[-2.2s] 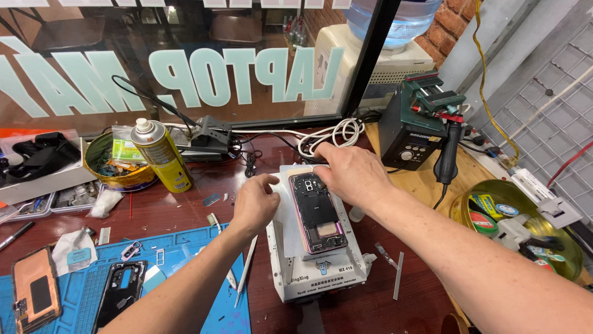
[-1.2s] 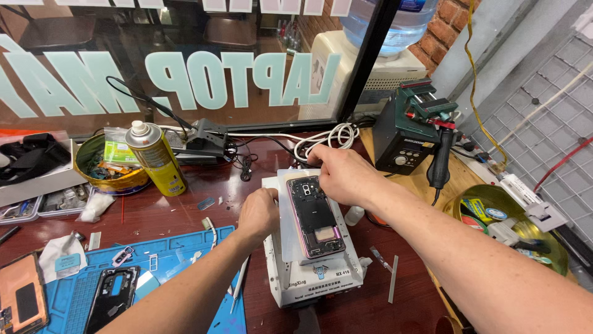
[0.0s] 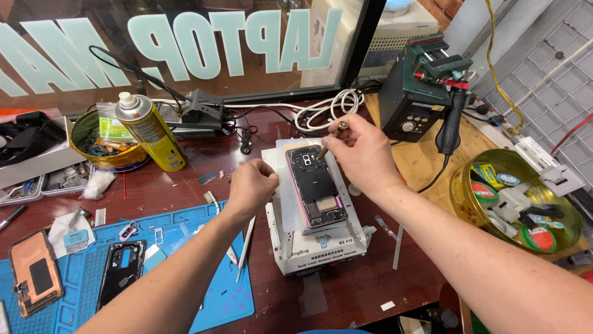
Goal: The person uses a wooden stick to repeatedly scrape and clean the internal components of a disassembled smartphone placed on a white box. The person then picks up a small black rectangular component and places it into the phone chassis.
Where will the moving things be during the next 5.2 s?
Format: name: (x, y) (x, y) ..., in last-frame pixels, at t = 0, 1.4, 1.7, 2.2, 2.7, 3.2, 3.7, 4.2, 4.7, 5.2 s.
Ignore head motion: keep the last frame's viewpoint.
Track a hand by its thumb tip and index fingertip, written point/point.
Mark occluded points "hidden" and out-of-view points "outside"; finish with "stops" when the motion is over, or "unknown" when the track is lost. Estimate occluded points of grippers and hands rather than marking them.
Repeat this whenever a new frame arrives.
gold precision screwdriver: (333, 139) (339, 173) (346, 182) (339, 194) hidden hidden hidden hidden hidden (341, 191)
left hand: (273, 179)/(271, 180) (296, 197)/(297, 186) (317, 208)/(318, 190) (303, 228)/(324, 197) (314, 239)/(318, 210) (314, 217)/(299, 170) (312, 222)/(301, 219) (268, 196)/(269, 185) (274, 196)/(272, 197) (277, 191)/(280, 186)
right hand: (325, 139)/(331, 131) (345, 162)/(344, 141) (346, 168)/(348, 158) (335, 188)/(335, 178) (326, 197)/(339, 188) (329, 200)/(322, 192) (322, 200)/(324, 193) (319, 200)/(330, 187) (322, 207)/(325, 193) (333, 200)/(320, 165)

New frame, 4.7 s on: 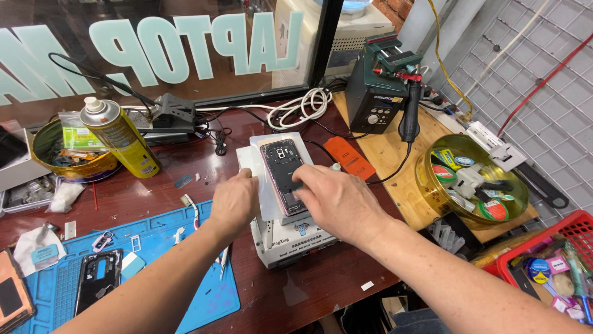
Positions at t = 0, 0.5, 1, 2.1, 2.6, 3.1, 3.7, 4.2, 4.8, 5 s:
gold precision screwdriver: hidden (317, 179) (311, 179) (312, 135) (307, 143) (309, 150) (303, 176) (298, 184) hidden hidden
left hand: (255, 192)/(253, 194) (258, 188)/(260, 182) (262, 180)/(262, 179) (258, 166)/(269, 169) (260, 169)/(272, 176) (265, 177)/(274, 186) (273, 204)/(292, 200) (266, 215)/(291, 202) (257, 202)/(254, 179) (250, 199)/(251, 184)
right hand: (300, 194)/(303, 181) (310, 187)/(296, 155) (305, 188)/(293, 155) (311, 126)/(318, 98) (306, 134)/(311, 107) (309, 142)/(308, 115) (297, 173)/(295, 156) (295, 182)/(291, 168) (282, 189)/(275, 169) (282, 190)/(280, 168)

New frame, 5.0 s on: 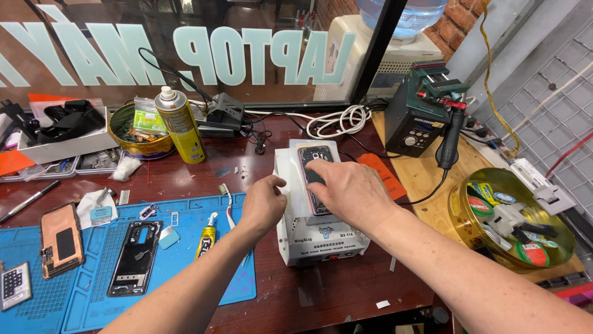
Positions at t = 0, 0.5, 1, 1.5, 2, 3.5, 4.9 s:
gold precision screwdriver: hidden hidden hidden hidden hidden (342, 174) (315, 160)
left hand: (280, 197)/(282, 183) (287, 193)/(290, 187) (292, 191)/(289, 190) (273, 182)/(272, 184) (287, 189)/(280, 175) (303, 192)/(306, 185) (280, 183)/(281, 158)
right hand: (313, 188)/(313, 169) (317, 192)/(308, 180) (316, 191)/(313, 174) (309, 189)/(315, 174) (309, 188)/(311, 172) (341, 169)/(344, 152) (309, 167)/(311, 155)

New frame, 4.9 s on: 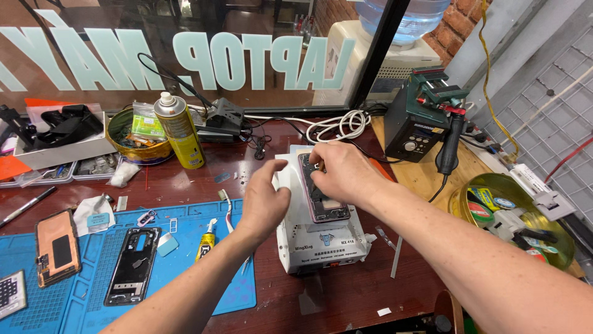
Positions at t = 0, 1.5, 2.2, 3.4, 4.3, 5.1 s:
gold precision screwdriver: (318, 166) hidden hidden (333, 152) (332, 154) (360, 134)
left hand: (282, 188)/(283, 163) (289, 196)/(287, 195) (289, 193)/(290, 193) (292, 167)/(292, 158) (294, 171)/(296, 163) (276, 149)/(280, 145)
right hand: (311, 172)/(314, 161) (311, 177)/(315, 174) (315, 185)/(319, 176) (331, 148)/(331, 133) (328, 150)/(327, 138) (365, 123)/(372, 114)

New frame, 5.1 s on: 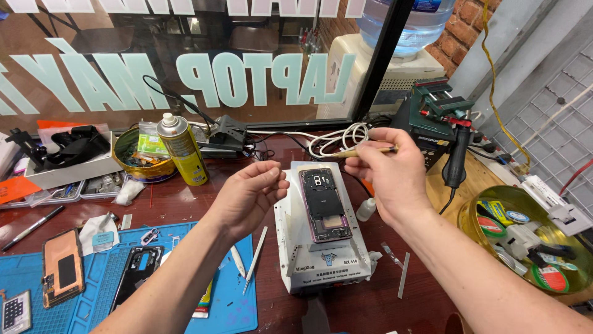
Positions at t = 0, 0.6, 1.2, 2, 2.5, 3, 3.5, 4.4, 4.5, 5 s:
gold precision screwdriver: (357, 153) (331, 163) (331, 156) (324, 163) (325, 168) (312, 173) (307, 178) hidden hidden hidden
left hand: (274, 169)/(278, 165) (283, 173)/(283, 166) (288, 163)/(286, 158) (287, 171)/(285, 167) (297, 182)/(298, 176) (289, 214)/(308, 172) (286, 218)/(303, 175) (284, 213)/(280, 208) (287, 213)/(284, 208) (279, 210)/(276, 209)
right hand: (361, 143)/(368, 133) (328, 157)/(333, 143) (330, 149)/(333, 142) (321, 165)/(319, 148) (322, 170)/(317, 156) (313, 177)/(307, 166) (311, 180)/(302, 172) (303, 184)/(313, 175) (310, 185)/(307, 172) (305, 183)/(310, 174)

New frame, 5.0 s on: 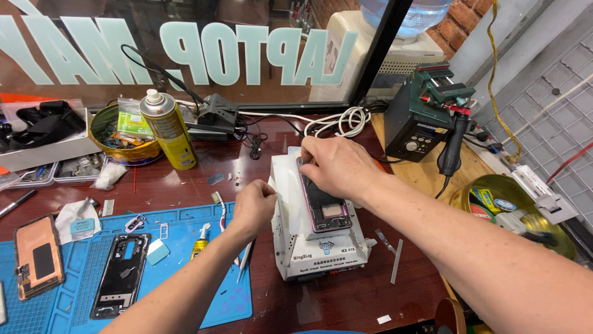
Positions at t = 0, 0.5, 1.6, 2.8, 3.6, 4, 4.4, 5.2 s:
gold precision screwdriver: hidden hidden (323, 158) (385, 175) (373, 193) (372, 197) hidden hidden
left hand: (274, 196)/(271, 195) (265, 176)/(257, 168) (313, 214)/(310, 198) (337, 194)/(335, 179) (329, 223)/(362, 191) (330, 222)/(356, 202) (341, 231)/(350, 217) (346, 235)/(340, 227)
right hand: (306, 170)/(312, 161) (303, 168)/(315, 158) (314, 167)/(315, 132) (383, 168)/(388, 146) (371, 194)/(366, 173) (368, 202)/(367, 182) (359, 205)/(369, 191) (354, 202)/(364, 190)

